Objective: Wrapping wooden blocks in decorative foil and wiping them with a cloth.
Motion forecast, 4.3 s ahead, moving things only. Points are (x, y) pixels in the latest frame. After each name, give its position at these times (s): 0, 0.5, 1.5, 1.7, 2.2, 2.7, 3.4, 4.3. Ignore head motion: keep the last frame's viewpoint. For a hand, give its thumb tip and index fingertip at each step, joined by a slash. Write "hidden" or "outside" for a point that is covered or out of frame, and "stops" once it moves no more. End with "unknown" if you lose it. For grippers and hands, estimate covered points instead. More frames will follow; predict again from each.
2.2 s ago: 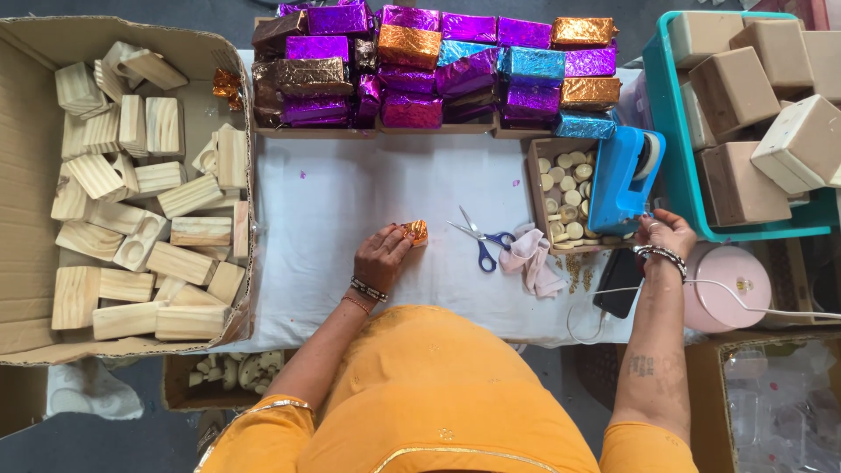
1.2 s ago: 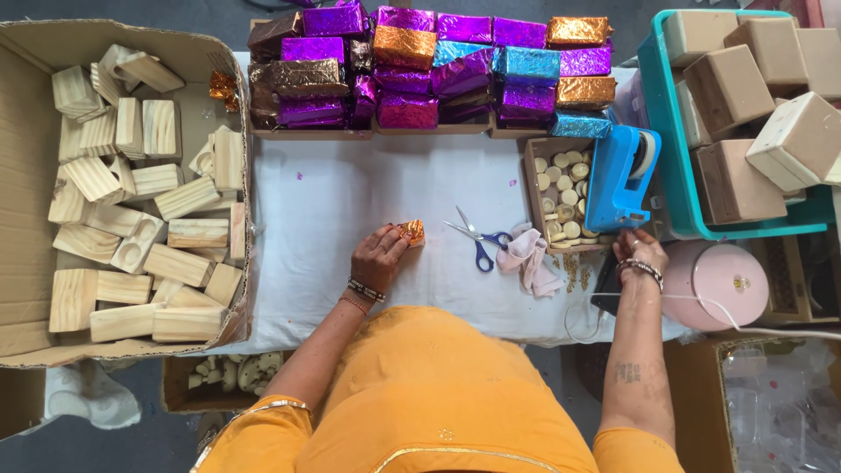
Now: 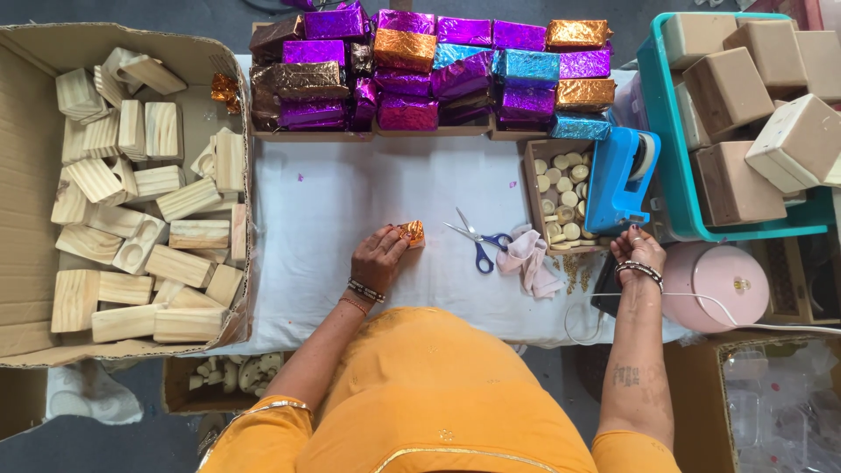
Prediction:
left hand: (398, 244)/(405, 236) (399, 245)/(406, 235) (416, 245)/(417, 236) stops
right hand: (634, 224)/(632, 228) (630, 227)/(632, 230) (428, 233)/(430, 234) (426, 233)/(440, 231) (427, 235)/(437, 238) (446, 243)/(447, 241) (430, 231)/(430, 237) (429, 235)/(435, 245)

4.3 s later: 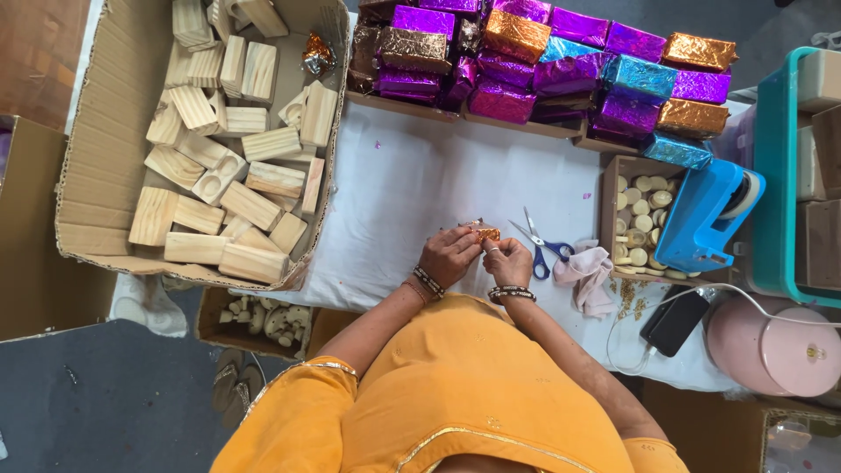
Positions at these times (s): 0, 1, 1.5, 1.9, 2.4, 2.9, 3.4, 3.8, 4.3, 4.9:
orange foil-wrapped block: (486, 235) (486, 235) (485, 233) (484, 233) (484, 234) (483, 232) (490, 236) (475, 231) (477, 241) (479, 251)
left hand: (478, 247)/(479, 244) (474, 249)/(482, 238) (477, 249)/(480, 232) (479, 244)/(479, 233) (477, 246)/(480, 234) (473, 245)/(480, 231) (481, 251)/(488, 225) (479, 241)/(474, 218) (456, 225)/(449, 222) (455, 231)/(459, 243)
right hand: (488, 238)/(492, 250) (487, 242)/(493, 238) (498, 250)/(504, 243) (498, 247)/(500, 235) (501, 256)/(503, 240) (665, 260)/(668, 257) (645, 262)/(649, 258) (622, 262)/(624, 255) (500, 281)/(519, 246) (500, 269)/(509, 244)

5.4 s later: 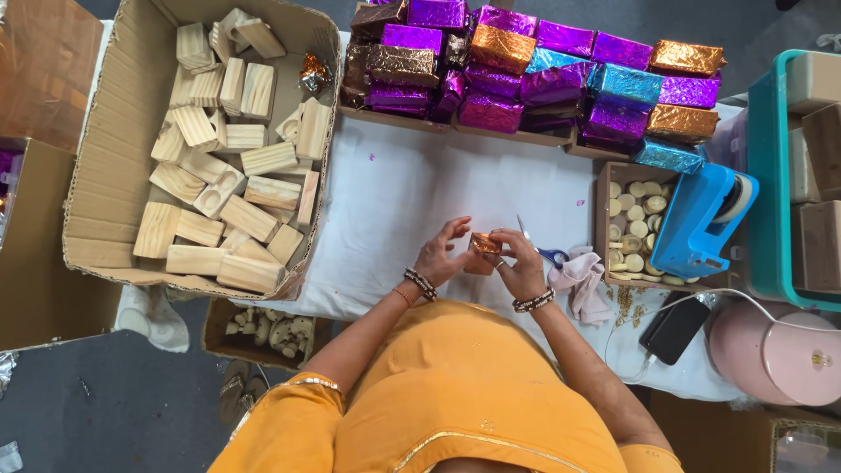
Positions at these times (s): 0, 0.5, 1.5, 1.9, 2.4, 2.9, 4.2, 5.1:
left hand: (474, 252)/(469, 219) (474, 250)/(477, 241) (470, 254)/(474, 246) (471, 257)/(474, 246) (472, 256)/(477, 246) (472, 251)/(477, 240) stops

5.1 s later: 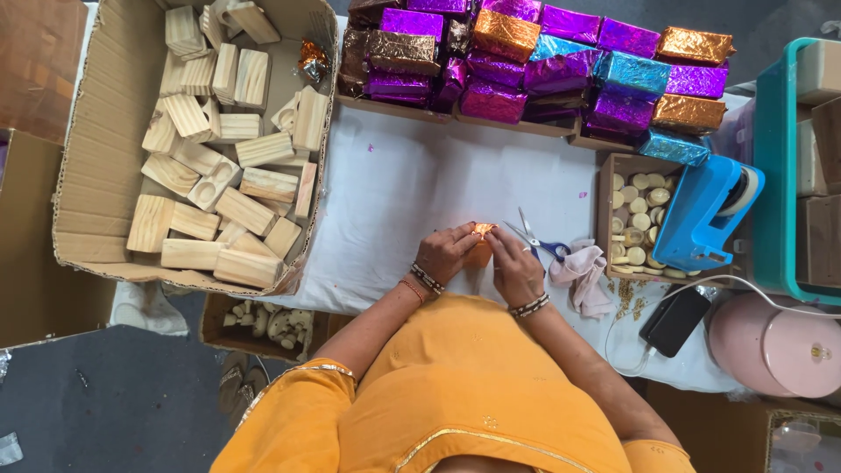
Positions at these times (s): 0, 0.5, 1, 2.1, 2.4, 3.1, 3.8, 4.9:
orange foil-wrapped block: (481, 240) (482, 244) (474, 236) (488, 223) (479, 234) (605, 170) (681, 113) (692, 121)
left hand: (472, 247)/(477, 235) (476, 259)/(475, 227) (469, 239)/(460, 223) (443, 215)/(443, 218) (458, 226)/(457, 218) (424, 241)/(426, 233) (426, 242)/(429, 235) (437, 235)/(437, 224)
right hand: (502, 253)/(492, 232) (509, 258)/(496, 240) (508, 257)/(510, 234) (512, 235)/(508, 229) (507, 240)/(500, 236) (632, 186)/(640, 182) (707, 118)/(713, 117) (516, 244)/(523, 222)

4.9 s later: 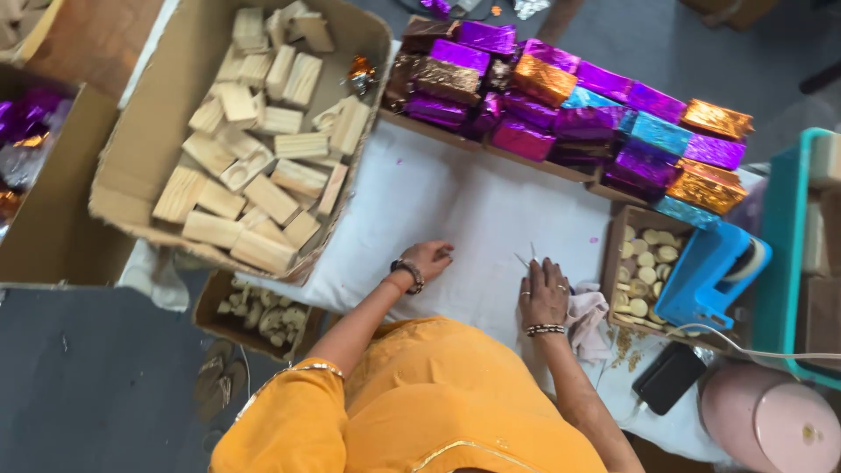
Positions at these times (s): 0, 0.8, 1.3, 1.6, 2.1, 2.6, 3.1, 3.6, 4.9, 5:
plain wooden block: (348, 127) (348, 127) (348, 127) (348, 127) (348, 127) (353, 122) (364, 145) (416, 174) (480, 267) (475, 261)
pale pink cloth: (587, 321) (587, 321) (587, 321) (587, 321) (587, 321) (587, 321) (587, 321) (587, 321) (587, 321) (604, 312)
left hand: (450, 259)/(452, 249) (359, 219)/(355, 204) (306, 206)/(296, 184) (343, 168)/(332, 142) (372, 159)/(344, 126) (362, 139)/(339, 118) (371, 161)/(351, 138) (417, 187)/(405, 158) (474, 261)/(479, 258) (468, 251)/(475, 251)
right hand: (525, 281)/(535, 261) (527, 288)/(537, 266) (525, 292)/(537, 266) (521, 300)/(534, 272) (501, 332)/(508, 312) (341, 412)/(323, 419) (402, 377)/(397, 375) (536, 341)/(528, 319) (564, 321)/(580, 298) (569, 330)/(584, 306)

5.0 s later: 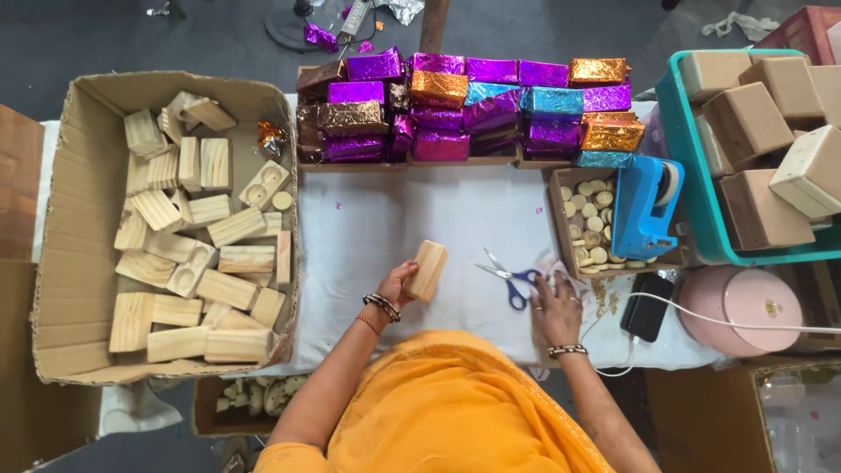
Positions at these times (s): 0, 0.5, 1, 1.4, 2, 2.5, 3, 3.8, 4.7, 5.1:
plain wooden block: (426, 269) (410, 258) (436, 227) (426, 265) (415, 259) (437, 245) (427, 247) (392, 250) (408, 285) (420, 265)
pale pink cloth: (556, 273) (556, 259) (392, 253) (430, 241) (455, 269) (396, 257) (447, 274) (431, 265) (399, 254) (446, 238)
left hand: (415, 263)/(424, 259) (401, 246)/(411, 248) (400, 233)/(435, 228) (430, 242)/(443, 245) (410, 280)/(404, 243) (433, 293)/(436, 256) (426, 271)/(427, 237) (396, 247)/(396, 244) (407, 243)/(434, 255) (417, 246)/(435, 258)
right hand: (532, 301)/(537, 274) (553, 266)/(562, 261) (399, 259)/(395, 242) (434, 235)/(437, 226) (455, 282)/(445, 261) (399, 261)/(394, 244) (462, 231)/(441, 235) (416, 289)/(424, 247) (394, 249)/(390, 238) (451, 225)/(451, 227)

